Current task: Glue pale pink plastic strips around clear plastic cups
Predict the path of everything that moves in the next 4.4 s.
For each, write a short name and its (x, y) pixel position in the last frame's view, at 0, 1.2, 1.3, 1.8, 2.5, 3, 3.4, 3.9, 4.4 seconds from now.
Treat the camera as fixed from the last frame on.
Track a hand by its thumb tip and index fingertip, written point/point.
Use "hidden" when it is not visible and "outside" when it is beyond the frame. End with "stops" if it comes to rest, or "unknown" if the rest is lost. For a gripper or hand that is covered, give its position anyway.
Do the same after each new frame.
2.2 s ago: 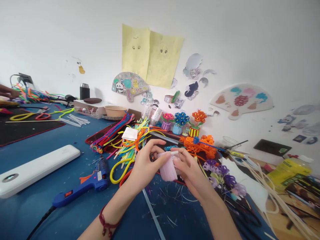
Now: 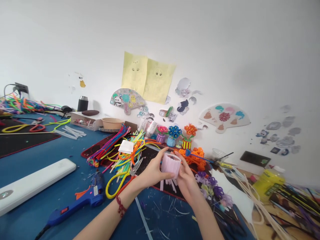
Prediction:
clear cup wrapped in pale pink strips: (170, 165) (180, 159) (180, 159) (179, 160) (178, 162) (174, 163) (151, 170) (152, 178) (152, 178)
pale pink plastic strip: hidden hidden hidden hidden hidden hidden (147, 147) (165, 160) (169, 168)
left hand: (176, 176)/(170, 147) (170, 162)/(168, 169) (162, 155)/(158, 159) (158, 152)/(155, 158) (167, 180)/(161, 177) (157, 166)/(154, 168) (146, 150)/(146, 152) (166, 163)/(163, 168) (171, 170)/(169, 174)
right hand: (180, 165)/(178, 152) (186, 160)/(187, 154) (187, 159)/(186, 154) (186, 159)/(186, 157) (177, 165)/(185, 157) (171, 170)/(180, 155) (146, 179)/(154, 161) (176, 162)/(172, 160) (169, 167)/(167, 172)

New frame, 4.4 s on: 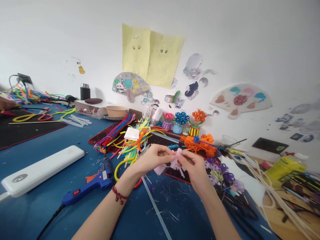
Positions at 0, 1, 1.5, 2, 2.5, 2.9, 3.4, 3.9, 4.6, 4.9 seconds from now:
pale pink plastic strip: (177, 155) (179, 153) (172, 155) (171, 159) (153, 170) (146, 179) (142, 178) (141, 183) (140, 183) (143, 180)
blue hot glue gun: (96, 182) (96, 182) (96, 184) (89, 184) (114, 165) (123, 166) (117, 163) (118, 164) (117, 165) (103, 165)
left hand: (179, 158)/(176, 161) (172, 155)/(169, 155) (86, 193)/(88, 182) (75, 195)/(80, 182) (129, 173)/(124, 175) (136, 177)/(130, 173) (133, 174)/(125, 177) (134, 175)/(126, 179) (129, 174)/(123, 179) (117, 177)/(112, 186)
right hand: (177, 155)/(174, 159) (184, 152)/(183, 152) (179, 158)/(179, 154) (177, 159)/(176, 157) (161, 171)/(162, 170) (151, 181)/(151, 179) (154, 180)/(152, 179) (154, 182)/(148, 184) (156, 182)/(149, 183) (156, 179)/(152, 181)

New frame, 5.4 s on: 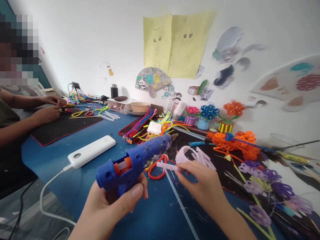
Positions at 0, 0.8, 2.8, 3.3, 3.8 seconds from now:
pale pink plastic strip: (168, 166) (175, 167) (166, 135) (205, 133) (222, 144)
blue hot glue gun: (133, 165) (147, 172) hidden (87, 162) (81, 161)
left hand: (144, 186)/(142, 186) (155, 189)/(149, 193) unknown
right hand: (179, 171)/(177, 171) (179, 171)/(178, 172) (169, 144)/(162, 151) (205, 144)/(204, 155) (220, 158)/(215, 159)

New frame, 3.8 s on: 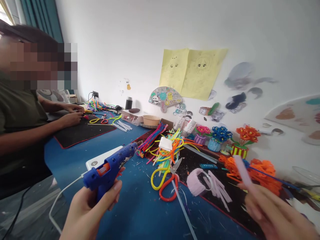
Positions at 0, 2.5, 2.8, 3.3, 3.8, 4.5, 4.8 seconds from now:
pale pink plastic strip: (243, 172) (171, 165) (163, 174) (177, 165) (193, 158) (203, 158) (193, 161)
blue hot glue gun: (110, 170) (111, 176) (114, 186) (111, 162) (139, 175) (125, 172) (137, 184)
left hand: (123, 183)/(115, 196) (117, 188)/(109, 195) (121, 195)/(116, 197) (124, 170)/(121, 177) (147, 189)/(142, 196) (135, 184)/(127, 195) (145, 197)/(137, 204)
right hand: (243, 188)/(235, 188) (177, 174)/(175, 177) (168, 181)/(165, 189) (180, 174)/(178, 176) (194, 170)/(186, 177) (206, 169)/(200, 174) (198, 170)/(190, 175)

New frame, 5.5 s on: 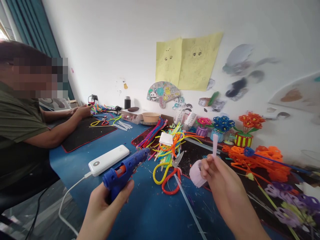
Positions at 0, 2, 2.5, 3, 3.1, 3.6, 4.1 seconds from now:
pale pink plastic strip: (215, 146) (184, 166) (191, 176) (177, 172) (177, 179) (184, 165) (185, 162)
blue hot glue gun: (124, 172) hidden hidden (139, 176) (139, 177) (137, 177) (125, 167)
right hand: (211, 156)/(207, 162) (192, 168)/(189, 184) (193, 173)/(191, 193) (189, 172)/(185, 184) (187, 176)/(183, 190) (192, 168)/(191, 180) (195, 165)/(190, 173)

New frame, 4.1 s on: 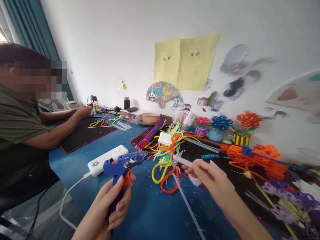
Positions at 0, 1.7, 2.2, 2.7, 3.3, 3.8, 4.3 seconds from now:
pale pink plastic strip: (183, 161) (186, 171) (191, 177) (183, 194) (141, 173) (138, 178) (159, 172)
blue hot glue gun: (123, 167) hidden hidden (158, 165) (115, 160) (114, 156) (138, 143)
right hand: (192, 164)/(187, 172) (204, 178)/(201, 187) (212, 186)/(206, 183) unknown

